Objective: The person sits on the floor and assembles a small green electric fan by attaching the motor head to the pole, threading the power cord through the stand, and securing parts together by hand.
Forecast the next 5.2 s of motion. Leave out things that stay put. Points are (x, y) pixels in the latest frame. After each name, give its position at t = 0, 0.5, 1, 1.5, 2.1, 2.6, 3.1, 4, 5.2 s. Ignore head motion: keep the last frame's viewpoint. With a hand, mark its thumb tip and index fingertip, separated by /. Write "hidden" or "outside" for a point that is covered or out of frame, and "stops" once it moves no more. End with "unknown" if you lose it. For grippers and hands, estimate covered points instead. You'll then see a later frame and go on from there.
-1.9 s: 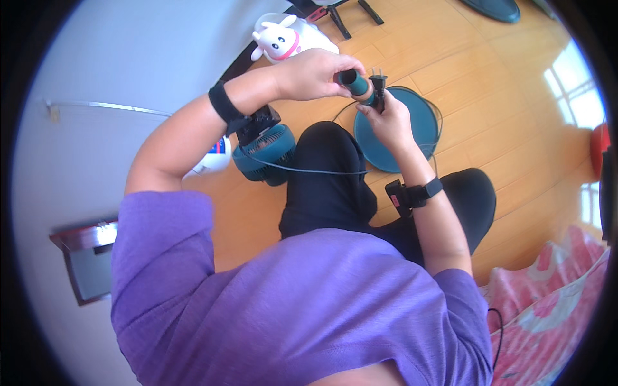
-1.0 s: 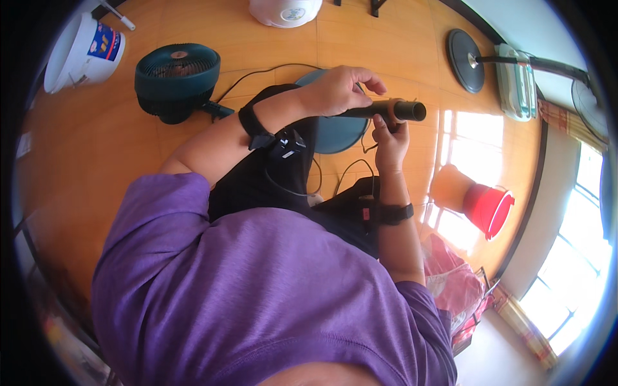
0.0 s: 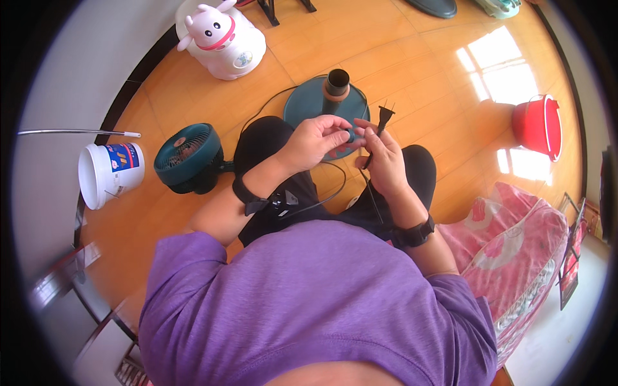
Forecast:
black power cord with plug: (384, 116) (376, 109) (369, 105) (367, 102) (366, 105) (366, 103) (361, 102) (368, 107) (351, 107)
small dark green locking knob: (351, 135) (350, 123) (338, 109) stops
left hand: (350, 135)/(350, 133) (320, 98)/(315, 81) (342, 84)/(344, 72) stops
right hand: (370, 129)/(357, 124) (357, 115)/(353, 119) (349, 99)/(337, 107) (352, 94)/(339, 105) (352, 98)/(330, 108) (356, 99)/(338, 111) (352, 101)/(329, 110) (349, 100)/(333, 105) (356, 100)/(332, 115)

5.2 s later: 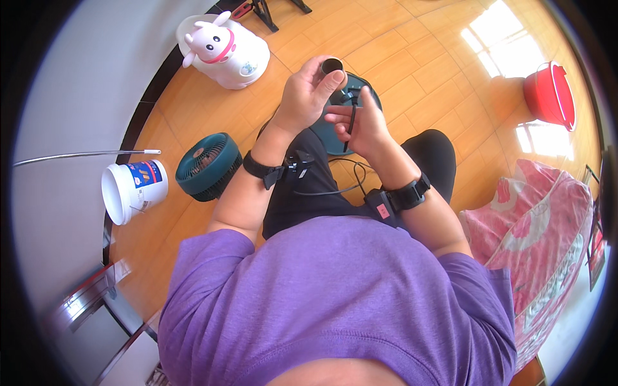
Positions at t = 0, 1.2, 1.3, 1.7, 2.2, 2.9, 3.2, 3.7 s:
green fan stand (pole with round base): (338, 100) (337, 104) (337, 103) (337, 106) (337, 103) (338, 112) stops
black power cord with plug: (355, 96) (361, 81) (358, 82) (375, 88) (351, 84) (356, 79) (354, 81) (362, 82)
right hand: (359, 89)/(338, 107) (344, 90)/(343, 104) (348, 89)/(343, 105) (350, 90)/(348, 108) (354, 87)/(339, 103) (339, 94)/(349, 104) (351, 88)/(342, 103) (348, 88)/(342, 106)

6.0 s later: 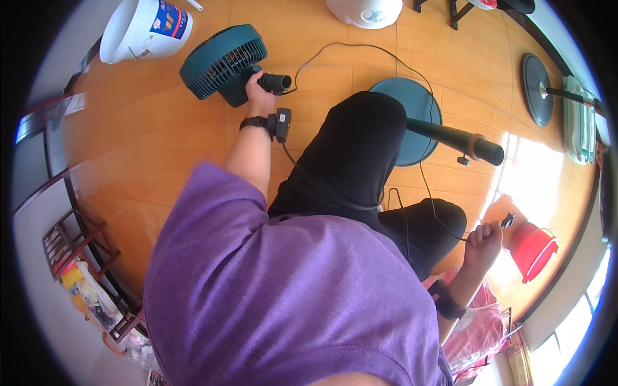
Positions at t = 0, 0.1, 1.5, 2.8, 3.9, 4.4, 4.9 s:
green fan motor head with grille: (225, 66) (224, 64) hidden (602, 189) (589, 249) (588, 254) (586, 244)
black power cord with plug: (507, 221) (505, 220) (560, 262) (556, 237) (535, 243) (549, 244) (537, 284)
left hand: (262, 70)/(264, 72) (260, 71)/(262, 73) (549, 175)/(565, 160) (549, 180)/(547, 163) (474, 114)/(454, 113) (477, 122)/(456, 118) (443, 133)/(434, 132)
right hand: (499, 222)/(493, 227) (497, 221)/(492, 226) (550, 269)/(557, 246) (560, 246)/(566, 217) (557, 254)/(562, 218) (554, 254)/(560, 222) (544, 276)/(544, 277)

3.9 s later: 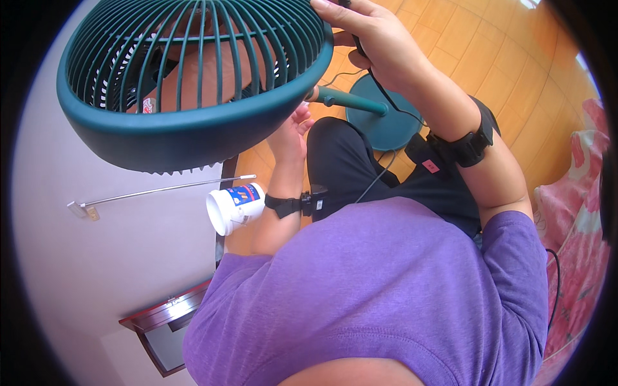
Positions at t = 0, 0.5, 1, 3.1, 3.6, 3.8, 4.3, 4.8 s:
green fan motor head with grille: (196, 82) (197, 82) (206, 53) stops
black power cord with plug: (353, 29) (350, 1) hidden outside hidden hidden hidden hidden
left hand: (282, 98)/(297, 102) (282, 99)/(296, 104) (314, 111)/(319, 114) (339, 198)/(350, 194) (161, 156)/(170, 151) (147, 184)/(157, 178) (170, 244)/(180, 242) (213, 289)/(222, 294)

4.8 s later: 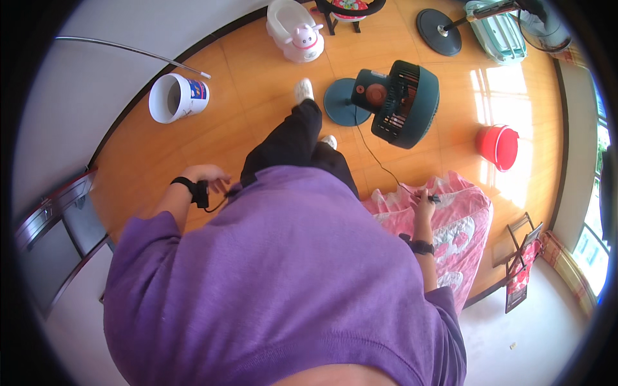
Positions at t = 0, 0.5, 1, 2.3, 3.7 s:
green fan stand (pole with round base): (347, 101) (347, 101) (347, 101) (359, 83) (527, 124)
green fan motor head with grille: (401, 102) (401, 102) (401, 102) (404, 113) (590, 125)
black power cord with plug: (433, 199) (428, 204) (430, 204) (424, 202) (545, 260)
left hand: (230, 177)/(228, 183) (259, 95)/(256, 100) (350, 93)/(348, 98) (360, 101)/(360, 102) (549, 118)/(547, 121)
right hand: (425, 188)/(419, 190) (417, 196)/(412, 201) (419, 193)/(410, 200) (419, 183)/(413, 183) (550, 248)/(546, 243)

